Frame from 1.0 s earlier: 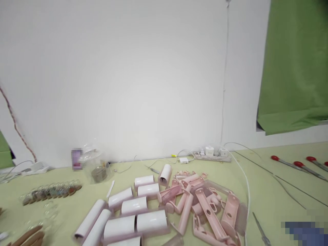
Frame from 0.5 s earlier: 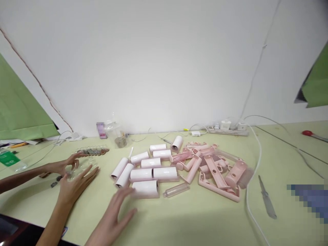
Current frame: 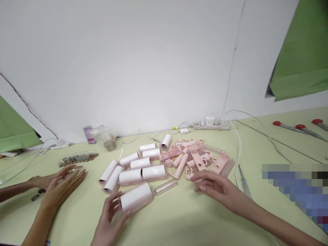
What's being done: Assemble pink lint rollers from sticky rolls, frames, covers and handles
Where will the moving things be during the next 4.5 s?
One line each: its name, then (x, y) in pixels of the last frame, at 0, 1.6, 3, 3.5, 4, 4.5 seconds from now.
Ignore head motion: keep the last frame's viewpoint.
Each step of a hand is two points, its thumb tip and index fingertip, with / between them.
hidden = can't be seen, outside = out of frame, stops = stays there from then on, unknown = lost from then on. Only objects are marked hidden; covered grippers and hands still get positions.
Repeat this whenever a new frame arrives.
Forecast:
white sticky roll: (136, 197) (207, 196) hidden hidden hidden (212, 195)
translucent pink roller cover: (139, 207) (135, 191) (129, 194) stops
round pink end cap: hidden (190, 185) hidden hidden hidden (181, 173)
left hand: (127, 206)/(121, 191) (142, 187)/(137, 175) (156, 166)/(162, 163) unknown
right hand: (198, 184)/(192, 181) (198, 177)/(190, 183) unknown

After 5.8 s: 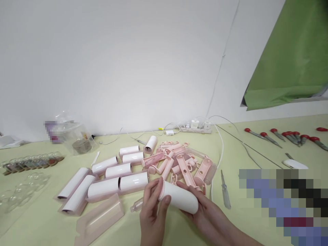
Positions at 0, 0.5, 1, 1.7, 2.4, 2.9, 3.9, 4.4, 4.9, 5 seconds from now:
white sticky roll: (179, 197) (179, 201) (209, 175) (187, 195) (176, 195) (164, 203) (166, 199) (171, 190) (165, 192) (164, 193)
round pink end cap: (160, 189) (169, 202) (224, 183) (204, 208) (192, 211) hidden hidden hidden hidden hidden
pink roller frame: (185, 171) (185, 171) (185, 171) (175, 179) (161, 191) (174, 196) (173, 191) (178, 182) (173, 188) (172, 188)
left hand: (165, 194)/(161, 180) (180, 212)/(171, 194) (181, 157)/(184, 149) unknown
right hand: (186, 183)/(178, 181) (189, 202)/(176, 180) (228, 180)/(204, 158) (207, 202)/(178, 168) (194, 210)/(174, 180) (175, 231)/(172, 208) (174, 221)/(180, 231) (180, 211)/(184, 217) (177, 214)/(172, 178) (176, 215)/(171, 180)

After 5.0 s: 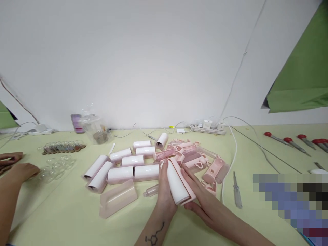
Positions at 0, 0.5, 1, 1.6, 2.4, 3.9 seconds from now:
white sticky roll: (176, 183) (182, 202) (176, 224) (188, 222) (187, 220) (184, 216)
translucent pink roller cover: (118, 198) (118, 198) (148, 211) (188, 229) (188, 224) (185, 220)
pink roller frame: (183, 180) (186, 183) (180, 208) (189, 208) (188, 206) (181, 206)
translucent pink handle: (165, 154) (165, 154) (165, 154) (165, 154) (160, 157) (183, 189)
left hand: (167, 159)/(174, 159) (153, 191)/(138, 169) unknown
right hand: (186, 203)/(183, 172) (192, 197)/(179, 183) (193, 217)/(179, 196) (196, 216)/(183, 192) (167, 154)/(165, 148) (183, 202)/(186, 194)

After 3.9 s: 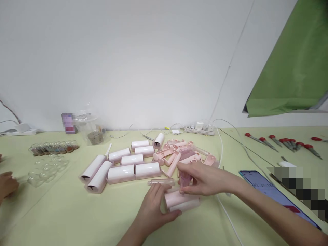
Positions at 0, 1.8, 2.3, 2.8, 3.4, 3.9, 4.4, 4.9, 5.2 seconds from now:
white sticky roll: (184, 206) (171, 212) (171, 213) (176, 210) (175, 211) (173, 211) (187, 210) (189, 209) (176, 212)
translucent pink roller cover: (186, 209) (173, 215) (174, 216) (177, 215) (175, 216) (173, 217) (187, 213) (188, 213) (177, 216)
pink roller frame: (180, 198) (182, 202) (182, 199) (182, 201) (180, 202) (178, 203) (161, 202) (161, 202) (178, 203)
translucent pink handle: (184, 179) (174, 186) (175, 189) (179, 187) (177, 190) hidden hidden hidden (179, 191)
pink handle cap with heart loop: hidden hidden (189, 132) (180, 181) (177, 183) (180, 174) (184, 175) (183, 178) (181, 180)
left hand: (176, 211)/(171, 189) (188, 195)/(179, 198) (188, 217)/(188, 180) (195, 185)/(182, 189) (189, 191)/(186, 180) (191, 195)/(186, 184) (187, 177)/(178, 181) (183, 177)/(179, 176) (159, 171)/(192, 178)
right hand: (185, 190)/(188, 183) (182, 129)/(181, 131) (188, 130)/(187, 131) (181, 173)/(174, 171) (184, 179)/(178, 180) (168, 183)/(154, 175) (176, 182)/(150, 169) (172, 184)/(161, 181) (174, 199)/(164, 179)

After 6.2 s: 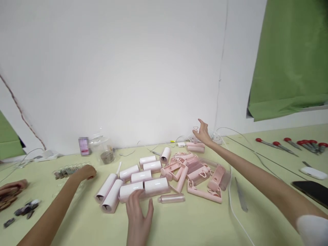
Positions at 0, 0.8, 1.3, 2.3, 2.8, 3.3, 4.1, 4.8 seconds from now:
white sticky roll: (156, 185) (155, 177) (172, 183) (212, 194) (208, 208) (207, 216) (210, 221) (194, 192)
translucent pink roller cover: (157, 193) (156, 185) (191, 177) (194, 207) stops
round pink end cap: hidden hidden hidden (195, 179) (189, 190) (188, 189) (193, 197) (179, 190)
round pink end cap: hidden hidden hidden (201, 192) (196, 205) (196, 218) (202, 232) (210, 197)
left hand: (146, 200)/(143, 190) (149, 185)/(139, 171) (196, 168)/(188, 163) (185, 198)/(178, 177) (185, 185)/(188, 181) (185, 185)/(190, 183) (199, 202)/(198, 187) (183, 195)/(176, 177)
right hand: (191, 129)/(193, 120) (159, 187)/(151, 164) unknown

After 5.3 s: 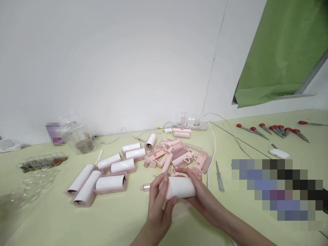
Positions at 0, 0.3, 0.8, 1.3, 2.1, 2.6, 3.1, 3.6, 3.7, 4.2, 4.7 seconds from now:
white sticky roll: (181, 187) (181, 166) (189, 159) (197, 152) (192, 157) (176, 177) (176, 182) (167, 186) (169, 188) (171, 191) (169, 188)
round pink end cap: (168, 189) (167, 156) (176, 148) (186, 139) (183, 140) (163, 162) (164, 165) hidden hidden hidden hidden
round pink end cap: (195, 187) hidden hidden hidden hidden hidden hidden (187, 189) (188, 194) (189, 195) (188, 192)
pink roller frame: (167, 163) (167, 163) (167, 163) (167, 163) (162, 176) (162, 185) (163, 182) (188, 180) (190, 183) (168, 201) (192, 189)
left hand: (168, 194)/(165, 177) (163, 168)/(152, 144) (152, 190)/(155, 175) (163, 179)/(161, 174) (149, 163)/(153, 157) (154, 167)/(152, 155) (155, 170)/(154, 161) (169, 186)/(162, 176) (168, 185)/(162, 175) (168, 186)/(165, 181) (167, 186)/(161, 178)
right hand: (187, 168)/(176, 167) (187, 161)/(177, 162) (196, 156)/(188, 152) (203, 151)/(197, 151) (199, 155)/(189, 155) (180, 174)/(182, 181) (180, 180)/(177, 176) (185, 188)/(185, 182) (187, 192)/(190, 185) (188, 196)/(202, 193) (185, 199)/(194, 188)

